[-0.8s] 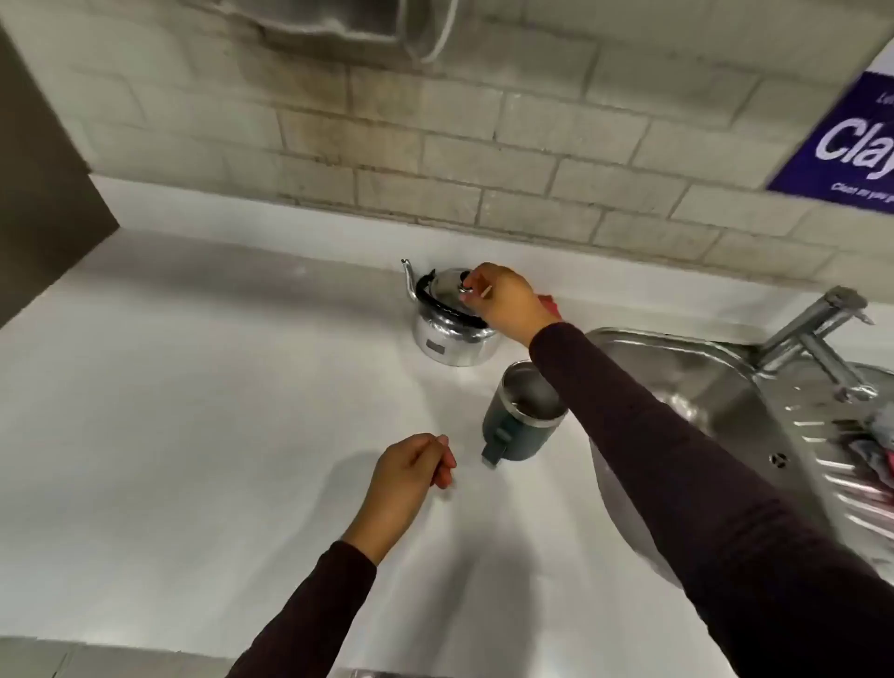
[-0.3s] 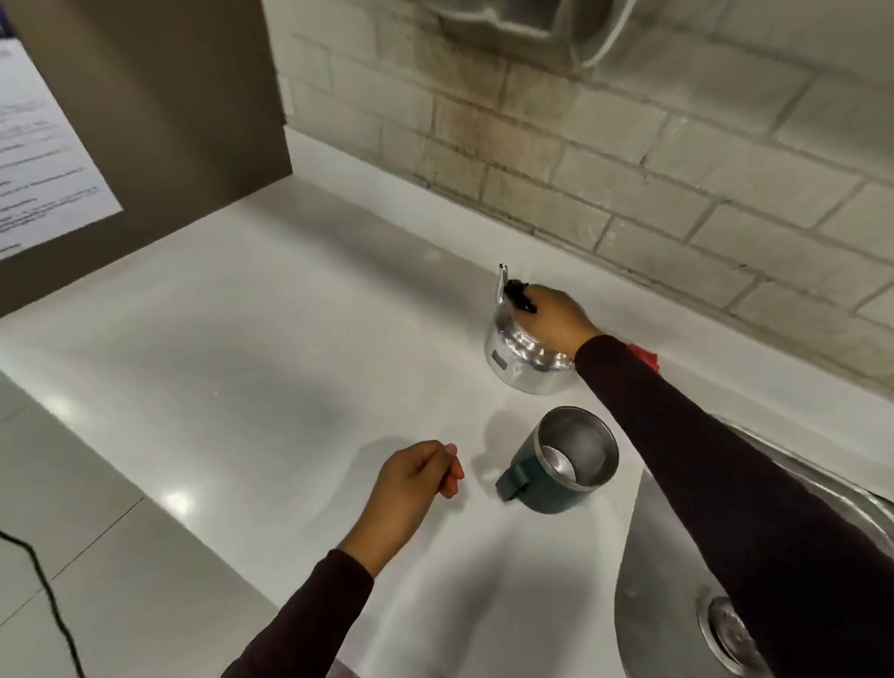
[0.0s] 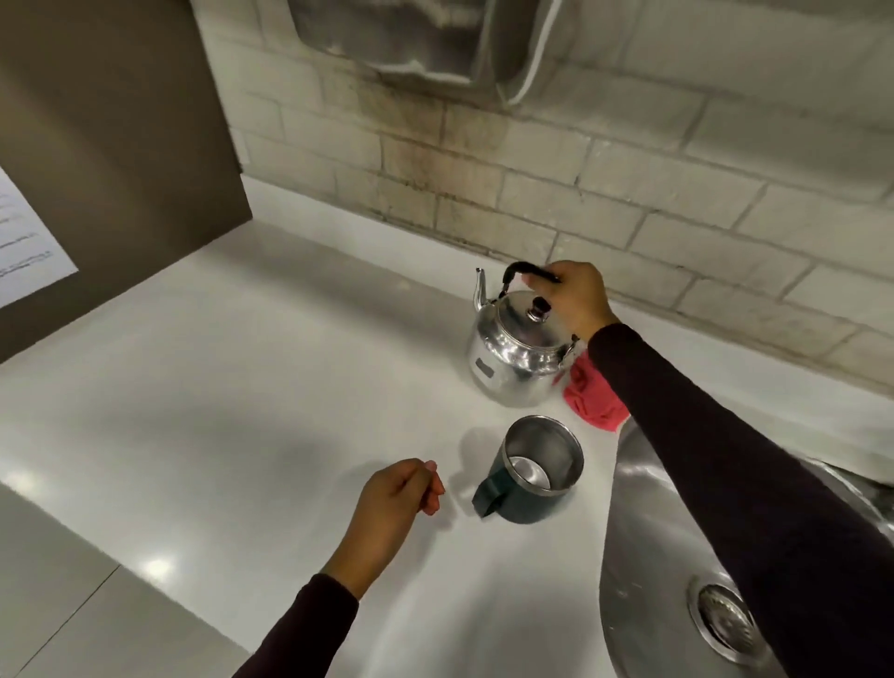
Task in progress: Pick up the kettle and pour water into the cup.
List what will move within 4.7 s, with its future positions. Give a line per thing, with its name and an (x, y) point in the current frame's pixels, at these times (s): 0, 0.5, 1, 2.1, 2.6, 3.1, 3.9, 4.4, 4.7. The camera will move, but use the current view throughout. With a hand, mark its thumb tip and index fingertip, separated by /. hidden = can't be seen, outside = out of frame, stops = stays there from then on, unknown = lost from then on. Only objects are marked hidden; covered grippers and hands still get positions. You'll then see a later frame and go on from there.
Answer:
silver kettle with black handle: (521, 350) (734, 417) (761, 609) (812, 599) (815, 593) (822, 590) (811, 581) (775, 648) (735, 520)
left hand: (428, 459)/(442, 496) (497, 464)/(502, 470) (507, 477)/(487, 516) (507, 475)/(485, 514) (507, 475)/(486, 514) (508, 476)/(484, 514) (508, 474)/(486, 514) (476, 455)/(475, 487) (461, 445)/(463, 475)
right hand: (525, 279)/(535, 297) (747, 298)/(772, 286) (692, 451)/(693, 427) (647, 434)/(650, 417) (638, 427)/(644, 407) (636, 423)/(645, 403) (638, 420)/(647, 401) (786, 523)/(834, 537) (770, 419)/(813, 442)

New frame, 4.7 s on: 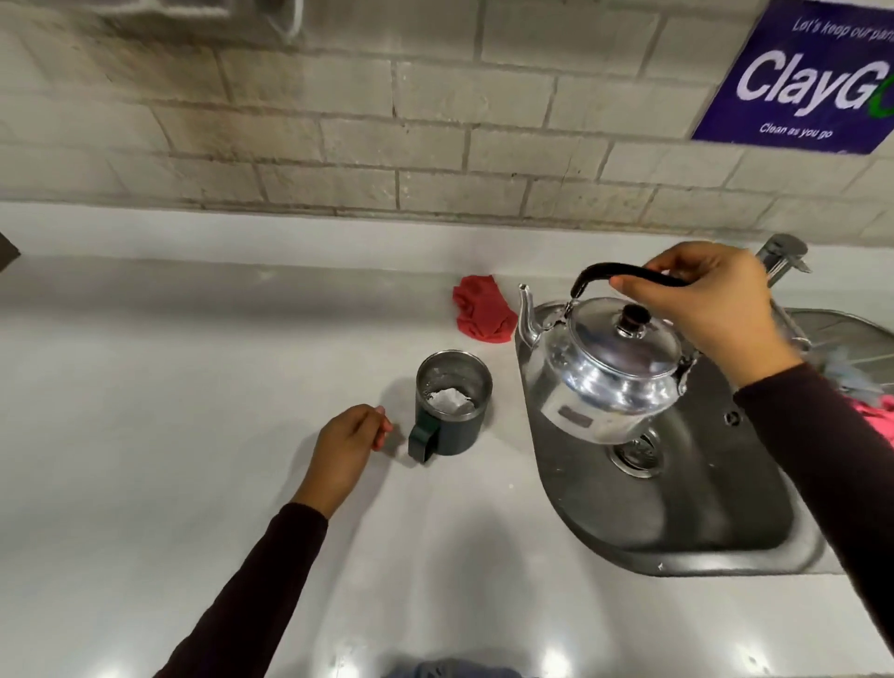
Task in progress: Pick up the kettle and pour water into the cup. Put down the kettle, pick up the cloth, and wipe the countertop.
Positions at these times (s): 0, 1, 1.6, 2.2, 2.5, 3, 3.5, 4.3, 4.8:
silver kettle with black handle: (609, 369) (389, 290) stops
dark green metal mug: (453, 403) (453, 403) (455, 398) (444, 394) (418, 373) (384, 381) (369, 386) (421, 407) (422, 405)
red cloth: (483, 309) (483, 309) (475, 302) (487, 379) (483, 407) (422, 466) (421, 388) (490, 438) (488, 393)
left hand: (375, 408)/(388, 435) (320, 413)/(338, 436) (424, 413)/(436, 442) (417, 414)/(416, 443) (387, 398)/(394, 432) (350, 410)/(366, 446) (335, 416)/(353, 454) (395, 431)/(403, 461) (357, 409)/(372, 435)
right hand: (610, 278)/(643, 285) (383, 277)/(394, 265) (465, 315)/(465, 289) (478, 398)/(468, 379) (488, 407)/(479, 375) (411, 469)/(388, 456) (403, 407)/(394, 380) (492, 461)/(482, 433) (490, 409)/(481, 387)

